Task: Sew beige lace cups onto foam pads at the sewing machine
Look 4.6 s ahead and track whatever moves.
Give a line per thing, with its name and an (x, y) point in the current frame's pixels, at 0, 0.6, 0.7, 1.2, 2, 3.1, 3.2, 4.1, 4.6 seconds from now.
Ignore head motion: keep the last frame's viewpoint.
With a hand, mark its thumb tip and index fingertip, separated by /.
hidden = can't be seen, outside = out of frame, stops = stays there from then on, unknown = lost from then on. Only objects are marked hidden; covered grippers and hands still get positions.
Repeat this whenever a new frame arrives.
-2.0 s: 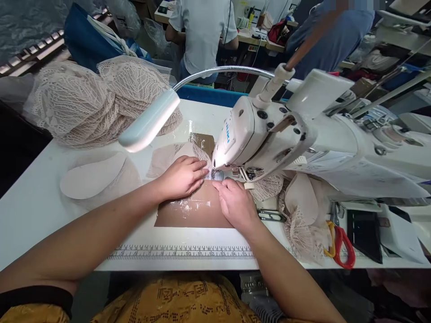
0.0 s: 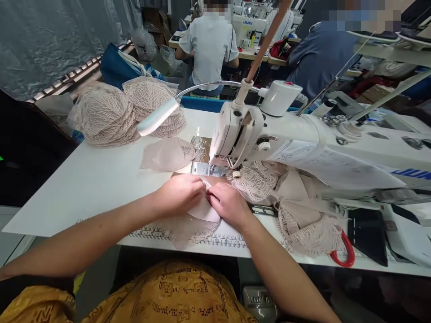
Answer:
beige lace cup with foam pad: (195, 214) (191, 205) (190, 204) (188, 198) (187, 193) (187, 187) (187, 187) (190, 179) (190, 174)
left hand: (202, 192)/(204, 191) (202, 192)/(209, 175) (202, 193)/(209, 174) (197, 188)/(210, 173) (204, 188)/(207, 183) (203, 187)/(212, 180) (203, 186)/(212, 180) (204, 179)/(213, 175) (201, 186)/(210, 177)
right hand: (210, 195)/(208, 198) (209, 189)/(207, 180) (209, 188)/(208, 181) (213, 186)/(210, 178) (219, 189)/(208, 184) (218, 186)/(209, 179) stops

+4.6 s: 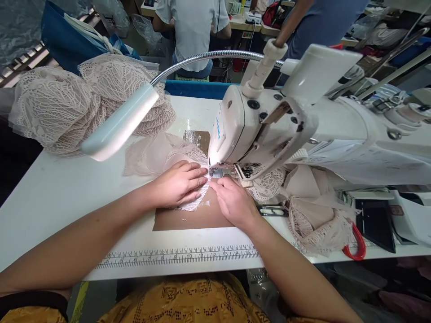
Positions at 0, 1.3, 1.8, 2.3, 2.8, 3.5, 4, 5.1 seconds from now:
beige lace cup with foam pad: (187, 178) (187, 173) (187, 169) (185, 167) (183, 165) (183, 173) (185, 184) (189, 190)
left hand: (201, 193)/(210, 180) (207, 193)/(210, 177) (203, 192)/(211, 182) (203, 187)/(211, 182) (201, 183)/(210, 174) (202, 195)/(194, 181) (193, 211)/(197, 202) (200, 200)/(196, 198)
right hand: (220, 191)/(208, 182) (220, 197)/(209, 192) (220, 199)/(210, 198) (220, 190)/(209, 181) (222, 189)/(210, 180) (224, 190)/(213, 181) (226, 190)/(215, 183) (214, 207)/(211, 210)

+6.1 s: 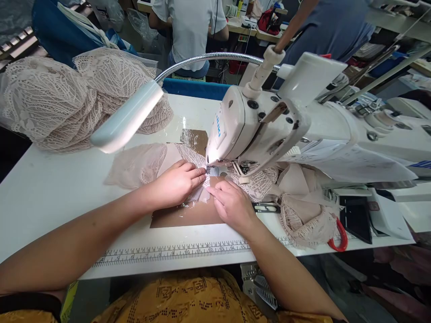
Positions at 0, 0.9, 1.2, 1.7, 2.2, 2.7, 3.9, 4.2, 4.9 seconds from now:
beige lace cup with foam pad: (187, 175) (178, 162) (171, 162) (162, 195) (179, 228) (180, 236) (180, 246) (189, 235) (175, 251)
black thread snips: (266, 207) (266, 207) (266, 207) (256, 205) (259, 211) (229, 215) (199, 204) (213, 202) (212, 209)
left hand: (197, 185)/(206, 178) (194, 176)/(198, 164) (188, 173)/(193, 161) (172, 212)/(182, 214) (179, 200)/(187, 181) (188, 208)/(186, 206) (190, 209)/(193, 211) (151, 227)/(152, 222) (186, 215)/(189, 213)
right hand: (218, 195)/(206, 190) (226, 196)/(217, 189) (232, 185)/(223, 173) (264, 212)/(255, 200) (269, 217)/(253, 203) (226, 216)/(213, 201) (190, 209)/(189, 195) (204, 212)/(204, 213) (214, 213)/(204, 202)

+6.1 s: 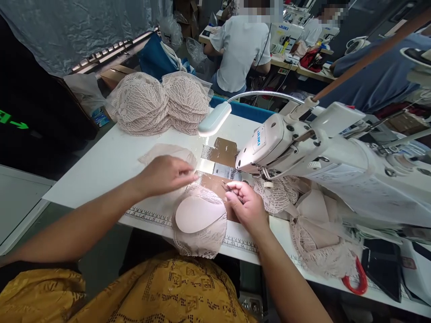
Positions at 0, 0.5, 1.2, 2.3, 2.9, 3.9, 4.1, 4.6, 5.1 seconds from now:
beige lace cup with foam pad: (168, 157) (175, 186) (182, 201) (186, 204) (183, 201) (187, 201) (187, 203) (185, 202) (185, 206)
beige lace cup with foam pad: (200, 221) (227, 231) (226, 237) stops
black thread snips: (231, 188) (238, 217) (222, 185) (220, 182) (218, 183) (218, 185) (217, 188) (241, 191) (232, 192)
left hand: (198, 178)/(196, 174) (196, 168)/(191, 170) (208, 188)/(213, 177) (214, 189)/(210, 193) (198, 183)/(200, 182) (210, 186)/(210, 188) (210, 187)/(208, 190) (205, 168)/(210, 176) (202, 163)/(211, 175)
right hand: (222, 194)/(221, 186) (239, 220)/(235, 223) (213, 185)/(212, 191) (216, 184)/(214, 180) (207, 187)/(208, 187) (217, 188)/(213, 182) (212, 189)/(210, 185) (227, 194)/(229, 191) (217, 194)/(219, 187)

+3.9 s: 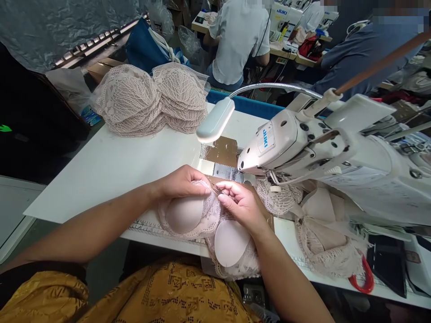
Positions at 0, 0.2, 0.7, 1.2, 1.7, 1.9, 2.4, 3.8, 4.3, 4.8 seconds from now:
beige lace cup with foam pad: (187, 214) (187, 215) (185, 213) (185, 219) (189, 221) (191, 221) (190, 218) (203, 220) (205, 216) (193, 222)
black thread snips: (220, 190) (219, 194) (245, 196) (235, 198) (227, 195) (229, 196) (222, 193) (228, 189) (232, 190) (254, 220)
left hand: (212, 193)/(211, 194) (212, 194)/(209, 197) (205, 172)/(210, 179) (202, 168)/(212, 179) (200, 164)/(211, 176) (202, 169)/(210, 177) (195, 187)/(202, 182) (211, 195)/(207, 199) (209, 190)/(204, 196) (205, 207)/(204, 208)
right hand: (219, 195)/(214, 186) (214, 196)/(211, 190) (230, 200)/(232, 196) (220, 201)/(221, 192) (215, 197)/(218, 202) (216, 198)/(219, 202) (215, 198)/(209, 199) (213, 194)/(217, 197) (224, 189)/(222, 195) (245, 221)/(250, 227)

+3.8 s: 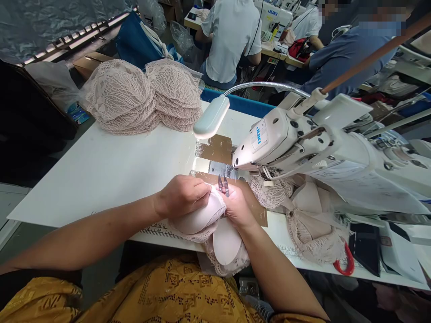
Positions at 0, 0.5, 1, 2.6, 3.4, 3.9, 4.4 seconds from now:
beige lace cup with foam pad: (200, 215) (202, 212) (191, 218) hidden hidden hidden hidden
black thread snips: (224, 186) (228, 186) (248, 214) (301, 224) (324, 251) (329, 253) (249, 223)
beige lace cup with mesh edge: (317, 236) (317, 236) (317, 236) (317, 236) (323, 225) (238, 293) (177, 192)
beige lace cup with mesh edge: hidden hidden hidden hidden (349, 241) (184, 306) (177, 225)
left hand: (208, 191)/(203, 196) (206, 187)/(200, 192) (202, 204)/(201, 204) (191, 197)/(201, 188) (318, 221)/(315, 219) (243, 301)/(189, 245) (195, 205)/(194, 202)
right hand: (209, 190)/(213, 193) (220, 186)/(218, 192) (240, 216)/(245, 222) (305, 225)/(302, 218) (331, 248)/(327, 239) (334, 249)/(327, 240) (253, 223)/(235, 209)

